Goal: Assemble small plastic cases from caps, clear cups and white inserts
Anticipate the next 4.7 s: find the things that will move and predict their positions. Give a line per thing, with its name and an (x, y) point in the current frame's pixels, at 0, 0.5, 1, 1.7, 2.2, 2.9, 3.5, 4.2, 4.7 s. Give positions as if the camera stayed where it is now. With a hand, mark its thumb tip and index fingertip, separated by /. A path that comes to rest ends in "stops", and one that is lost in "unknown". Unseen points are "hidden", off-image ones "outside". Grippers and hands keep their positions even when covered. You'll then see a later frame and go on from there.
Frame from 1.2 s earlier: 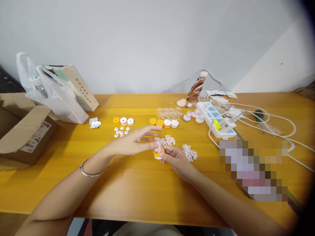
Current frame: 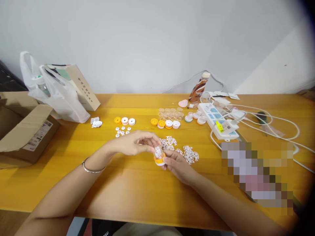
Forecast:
orange and white case with clear cup: (159, 157) (163, 151) (161, 150) (160, 150) (162, 150) (161, 149) (164, 150) (165, 145) (167, 146)
left hand: (155, 150)/(161, 146) (163, 148)/(150, 149) (157, 145)/(167, 140) (158, 147)/(165, 141) (157, 145)/(163, 138) (158, 144)/(163, 137) (163, 147)/(162, 146) (168, 154)/(167, 148) (170, 153)/(170, 150)
right hand: (163, 158)/(157, 160) (159, 156)/(156, 148) (165, 151)/(158, 151) (165, 151)/(158, 150) (165, 151)/(159, 150) (166, 150)/(159, 149) (168, 150)/(161, 151) (174, 145)/(170, 144) (173, 145)/(167, 144)

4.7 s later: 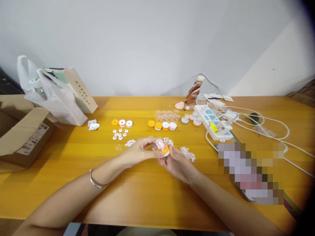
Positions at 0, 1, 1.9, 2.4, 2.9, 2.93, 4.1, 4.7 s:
orange and white case with clear cup: (162, 147) (170, 137) (189, 123) stops
left hand: (165, 154)/(165, 151) (163, 156)/(162, 142) (150, 204)/(164, 185) (146, 206)/(158, 189) (112, 127)/(113, 122) (112, 125)/(112, 119) (143, 158)/(143, 159) (116, 123)/(115, 117)
right hand: (168, 146)/(163, 145) (169, 140)/(168, 135) (189, 135)/(191, 133) (168, 197)/(160, 178) (158, 211)/(147, 184) (158, 212)/(146, 184) (153, 194)/(143, 184) (153, 194)/(144, 185)

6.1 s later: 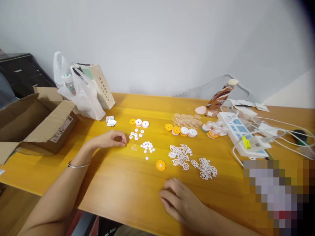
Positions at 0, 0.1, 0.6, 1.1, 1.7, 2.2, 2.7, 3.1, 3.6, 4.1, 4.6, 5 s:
tiny clear plastic pin: hidden hidden (135, 148) (147, 150) (166, 175) (166, 174) (165, 174) (165, 175) (164, 173) (160, 164) hidden hidden
left hand: (125, 145)/(125, 144) (128, 147)/(128, 146) (133, 149)/(132, 149) (147, 149)/(145, 151) (164, 176)/(164, 177) (159, 177)/(167, 174) (159, 176)/(166, 174) (160, 177)/(165, 175) (159, 174)/(162, 172) (158, 165)/(159, 164) stops
right hand: (164, 197)/(160, 197) (161, 195)/(159, 197) (162, 189)/(160, 192) (164, 180)/(162, 182) (167, 176)/(167, 179) (167, 174)/(168, 179) (167, 175)/(168, 181) (167, 175)/(168, 181) (168, 175)/(167, 178) (168, 177)/(161, 172) stops

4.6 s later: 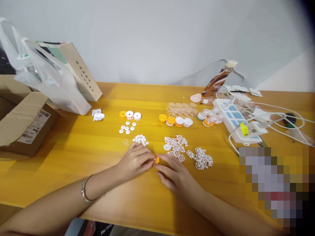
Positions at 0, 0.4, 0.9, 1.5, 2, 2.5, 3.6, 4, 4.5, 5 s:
tiny white round insert: hidden hidden hidden hidden hidden hidden (138, 145) (139, 144) (154, 158) (153, 161)
left hand: (153, 161)/(155, 159) (153, 160)/(155, 158) (152, 161)/(156, 159) (147, 164)/(155, 159) (147, 164)/(155, 159) (147, 165)/(154, 161) (139, 147)/(139, 145) (138, 147)/(140, 147) (151, 161)/(155, 158) (151, 163)/(153, 163)
right hand: (162, 171)/(154, 168) (162, 171)/(154, 167) (162, 172)/(154, 167) (162, 171)/(154, 166) (163, 171)/(155, 165) (163, 171)/(155, 160) (161, 168)/(155, 160) (157, 167)/(154, 160) stops

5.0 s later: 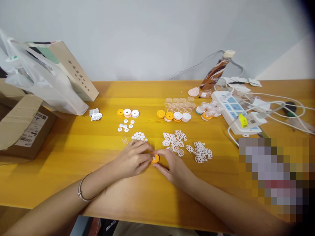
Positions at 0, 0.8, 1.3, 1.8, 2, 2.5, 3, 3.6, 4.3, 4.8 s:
white round cap: (178, 115) (178, 115) (178, 115) (178, 115) (178, 115) (178, 115) (178, 115) (178, 115) (180, 115) (169, 121)
tiny white round insert: (153, 157) (155, 157) (156, 157) (157, 157) (157, 157) (157, 157) (157, 157) (159, 158) (161, 159) (161, 158)
tiny white round insert: (139, 150) (139, 150) (139, 150) (142, 151) (145, 153) (153, 159) (154, 160) (155, 161) stops
left hand: (151, 159)/(153, 159) (146, 160)/(156, 158) (143, 153)/(146, 148) (141, 153)/(143, 153) (147, 161)/(151, 159) (150, 164)/(154, 162) (150, 162)/(155, 161) (155, 159)/(156, 159) (182, 119)/(182, 113) (168, 123)/(175, 113)
right hand: (157, 163)/(155, 156) (157, 164)/(156, 154) (155, 167)/(157, 155) (159, 164)/(155, 156) (158, 164)/(155, 155) (158, 165)/(156, 156) (158, 164)/(156, 156) (157, 165)/(155, 154) (160, 169)/(159, 156) (161, 169)/(159, 155)

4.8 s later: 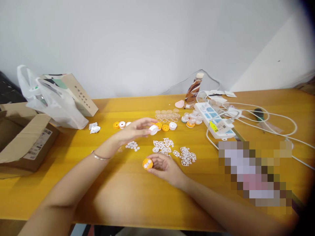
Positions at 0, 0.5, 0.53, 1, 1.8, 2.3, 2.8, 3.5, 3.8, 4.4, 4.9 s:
white round cap: (154, 130) (143, 153) (143, 154) (147, 159) (147, 164) (148, 166) (147, 166) (147, 164) (147, 164) (147, 170) (144, 170)
left hand: (152, 131)/(158, 123) (140, 157)/(146, 149) (140, 157)/(146, 149) (145, 164)/(151, 154) (146, 168)/(151, 161) (145, 169)/(152, 162) (144, 169)/(153, 161) (146, 169)/(152, 160) (147, 169)/(151, 160) (142, 171)/(154, 166) (143, 177)/(151, 170)
right hand: (148, 171)/(148, 160) (149, 166)/(148, 155) (149, 166)/(148, 156) (149, 166)/(148, 156) (148, 169)/(149, 160) (149, 170)/(147, 161) (150, 168)/(147, 161) (147, 173)/(146, 163) (148, 172)/(147, 161) (149, 174)/(147, 166) (152, 170)/(155, 163)

